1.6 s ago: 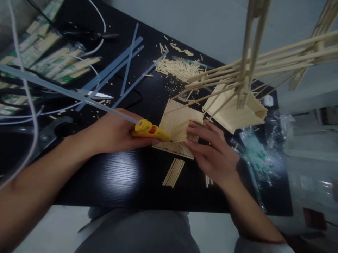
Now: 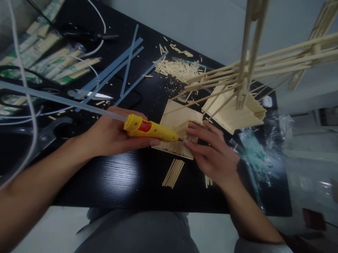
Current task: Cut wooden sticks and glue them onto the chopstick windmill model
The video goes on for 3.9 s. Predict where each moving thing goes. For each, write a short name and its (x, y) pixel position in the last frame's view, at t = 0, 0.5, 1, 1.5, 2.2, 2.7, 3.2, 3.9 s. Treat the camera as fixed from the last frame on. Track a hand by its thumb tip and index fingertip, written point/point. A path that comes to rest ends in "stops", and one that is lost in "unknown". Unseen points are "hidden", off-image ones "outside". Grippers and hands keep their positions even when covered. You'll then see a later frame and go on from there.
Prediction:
yellow hot glue gun: (148, 129) (150, 131) (149, 131) (150, 132) (150, 136) (149, 137) (144, 130) (151, 142)
left hand: (159, 141)/(138, 138) (156, 143)/(142, 138) (152, 140)/(142, 137) (155, 143)/(144, 139) (154, 146)/(141, 143) (154, 144)/(141, 143) (150, 143)/(147, 140) (152, 144)/(141, 146)
right hand: (190, 146)/(184, 146) (190, 146)/(184, 145) (190, 146)/(185, 146) (189, 146)/(185, 145) (187, 143)/(184, 143) (188, 143)/(184, 144) (185, 144)/(190, 135) (202, 135)/(200, 122)

